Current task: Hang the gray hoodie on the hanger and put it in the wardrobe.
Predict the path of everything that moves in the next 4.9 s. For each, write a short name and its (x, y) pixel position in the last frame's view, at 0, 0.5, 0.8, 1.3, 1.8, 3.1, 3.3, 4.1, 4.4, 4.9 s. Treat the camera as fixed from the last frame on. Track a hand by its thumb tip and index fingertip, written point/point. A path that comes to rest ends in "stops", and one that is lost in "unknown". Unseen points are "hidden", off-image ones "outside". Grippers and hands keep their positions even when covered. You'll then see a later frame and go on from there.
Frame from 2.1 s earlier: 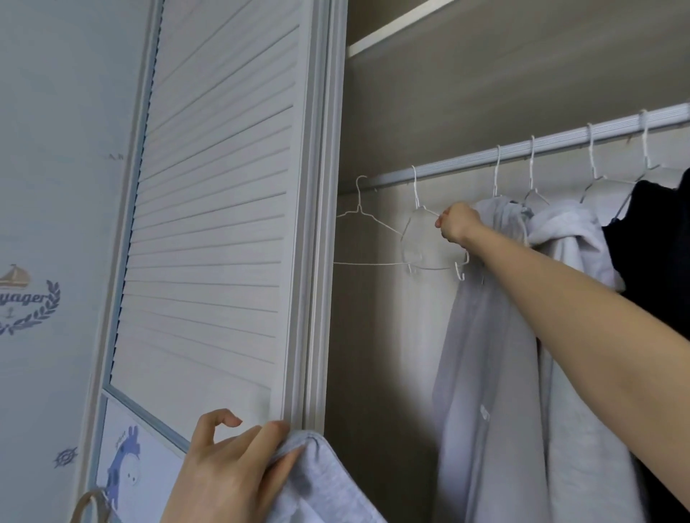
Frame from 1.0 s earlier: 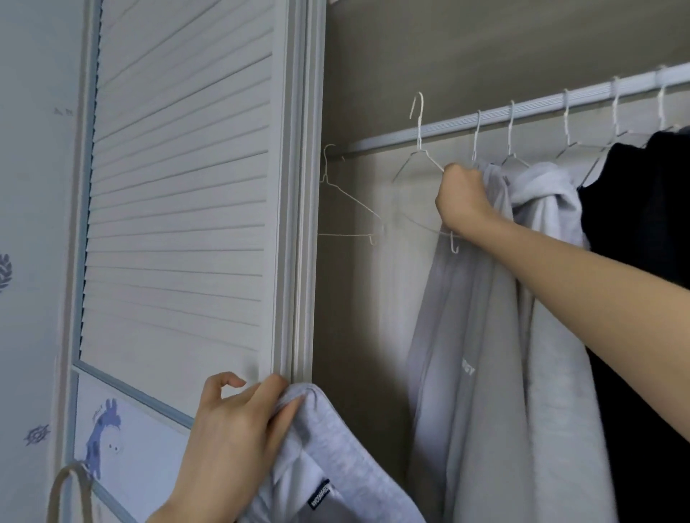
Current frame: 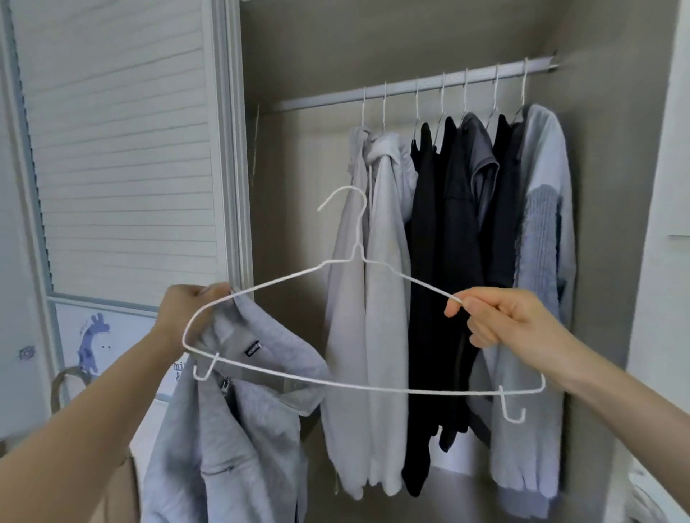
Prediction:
gray zip hoodie: (237, 437) (267, 454) (285, 450) (317, 494) (349, 509) (357, 479) (331, 486) (356, 510) (366, 514) (362, 507)
white wire hanger: (361, 318) (382, 327) (396, 317) (376, 381) (414, 406) (402, 339) (384, 339) (341, 396) (344, 410) (342, 390)
left hand: (229, 284)/(219, 312) (279, 289)/(276, 307) (285, 284)/(286, 307) (328, 299)/(328, 320) (362, 376)/(350, 336) (359, 314)/(346, 319) (337, 315)/(326, 317) (262, 386)/(275, 377) (250, 402)/(288, 398) (248, 417)/(286, 384)
right hand: (468, 299)/(449, 314) (476, 303)/(460, 317) (507, 293)/(483, 310) (386, 357)/(385, 357) (415, 332)/(410, 367) (456, 341)/(457, 324) (448, 395)/(467, 413) (485, 424)/(488, 421) (510, 361)/(503, 379) (504, 339)/(506, 352)

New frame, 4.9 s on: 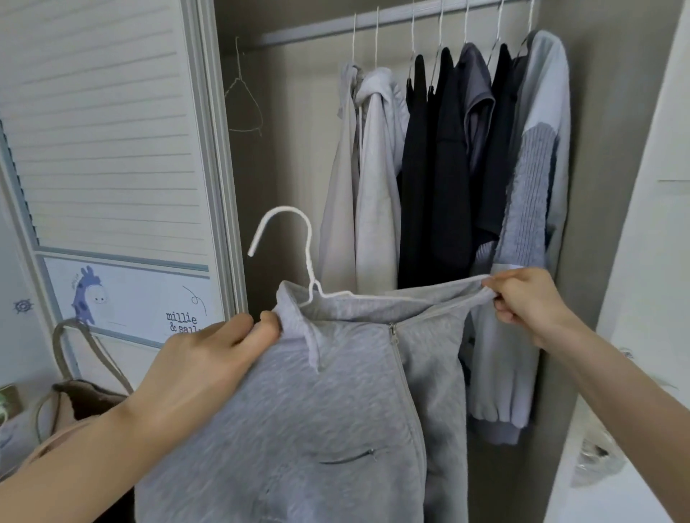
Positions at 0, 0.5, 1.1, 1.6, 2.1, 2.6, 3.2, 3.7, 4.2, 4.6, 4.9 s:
gray zip hoodie: (340, 431) (296, 416) (317, 411) (402, 341) (449, 319) (338, 320) (224, 216) (279, 161) (293, 151) (295, 153) (294, 160)
white wire hanger: (321, 329) (294, 303) (320, 295) (449, 203) (484, 173) (339, 113) (272, 87) (305, 59) (311, 54) (319, 56) (315, 69)
left hand: (229, 353)/(265, 323) (250, 308)/(252, 295) (271, 290)/(267, 288) (290, 222)/(258, 250) (314, 215)/(311, 215) (444, 206)/(355, 114) (252, 245)/(281, 199) (299, 205)/(321, 186) (300, 193)/(308, 171) (300, 198)/(303, 167) (298, 198)/(307, 184)
right hand: (487, 283)/(487, 295) (424, 266)/(417, 248) (386, 278)/(408, 306) (532, 193)/(536, 248) (559, 152)/(561, 202) (366, 135)/(355, 136) (287, 91)/(283, 102) (308, 67)/(309, 76) (292, 71)/(301, 66) (304, 69)/(314, 65) (298, 82)/(311, 77)

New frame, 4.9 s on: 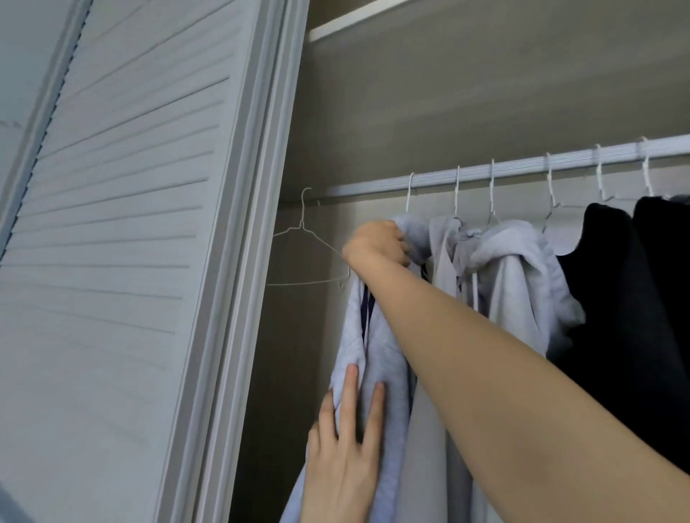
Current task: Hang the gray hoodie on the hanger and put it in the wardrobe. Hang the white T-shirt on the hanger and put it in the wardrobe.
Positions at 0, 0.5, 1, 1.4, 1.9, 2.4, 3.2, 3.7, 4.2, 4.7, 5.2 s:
gray zip hoodie: (372, 361) (371, 403) outside stops
white wire hanger: (408, 221) (408, 230) (417, 211) (417, 211) hidden hidden hidden hidden hidden hidden hidden
left hand: (364, 422)/(379, 389) (365, 506)/(365, 441) outside unknown
right hand: (381, 234)/(398, 230) (363, 280)/(388, 244) (311, 470)/(330, 367) unknown

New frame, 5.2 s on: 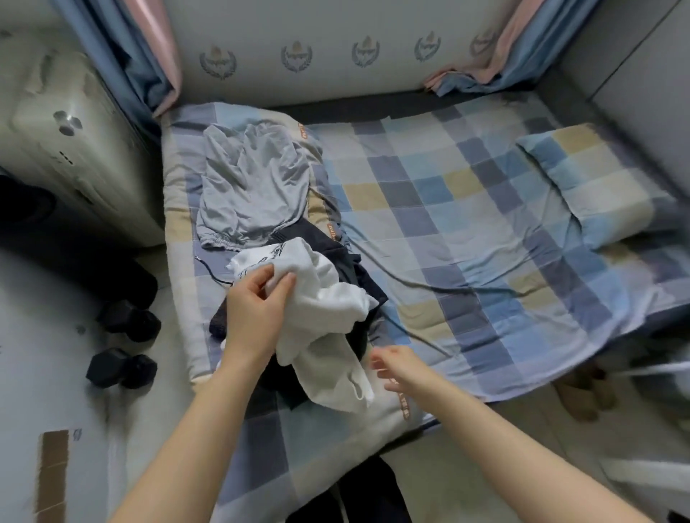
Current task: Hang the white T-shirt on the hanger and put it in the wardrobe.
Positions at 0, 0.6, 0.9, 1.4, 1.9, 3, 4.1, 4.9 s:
white T-shirt with black print: (313, 318) (388, 410) (554, 506) outside hidden hidden hidden hidden
left hand: (292, 274)/(283, 295) (361, 442)/(370, 450) (448, 507)/(430, 415) outside unknown
right hand: (372, 355)/(371, 370) (473, 412)/(454, 397) outside unknown

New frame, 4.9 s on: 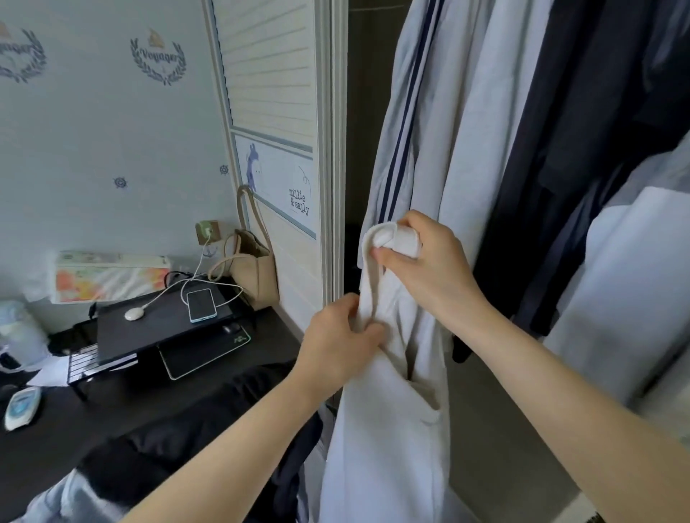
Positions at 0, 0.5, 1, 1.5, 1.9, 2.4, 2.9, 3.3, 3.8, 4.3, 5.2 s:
white T-shirt with black print: (388, 404) (410, 382) (379, 303) (326, 209) (308, 125) (321, 116) (331, 108) (327, 116) (331, 194) (310, 289) (314, 321)
white wire hanger: (377, 6) (377, 6) (377, 6) (377, 6) (377, 6) outside outside outside outside (385, 141) (384, 276)
left hand: (375, 327)/(370, 327) (307, 348)/(304, 364) (295, 188)/(298, 189) (254, 87)/(260, 99) (286, 63)/(297, 59) unknown
right hand: (374, 247)/(394, 247) (455, 203)/(473, 225) (461, 224)/(469, 244) (395, 170)/(400, 186) outside unknown

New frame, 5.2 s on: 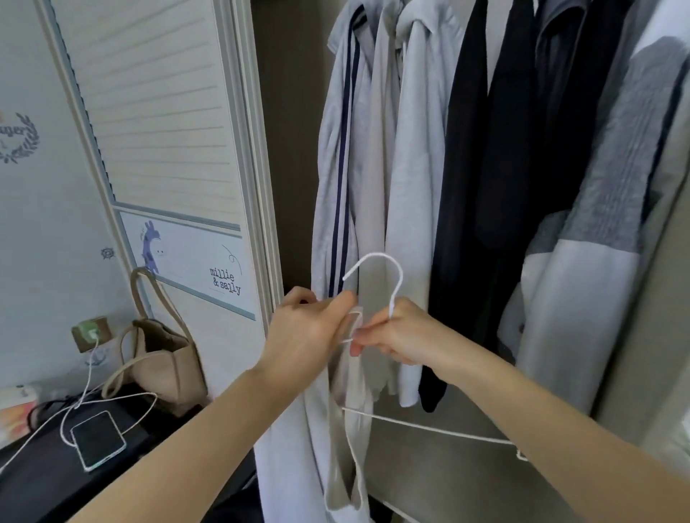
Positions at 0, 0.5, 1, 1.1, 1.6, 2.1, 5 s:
white T-shirt with black print: (313, 448) (348, 439) (300, 427) (292, 425) (287, 432) (320, 447) (307, 158)
white wire hanger: (383, 372) (425, 364) (359, 292) (340, 286) (315, 292) (341, 364) hidden
left hand: (336, 310)/(341, 310) (376, 312)/(368, 319) (299, 281)/(301, 286) (279, 280)/(280, 284) (250, 284)/(253, 286) (279, 340)/(277, 338) (305, 132)/(282, 89)
right hand: (354, 337)/(354, 354) (417, 301)/(409, 320) (319, 439)/(324, 395) (336, 419)/(346, 388) (353, 444)/(354, 426) (431, 358)/(415, 359) unknown

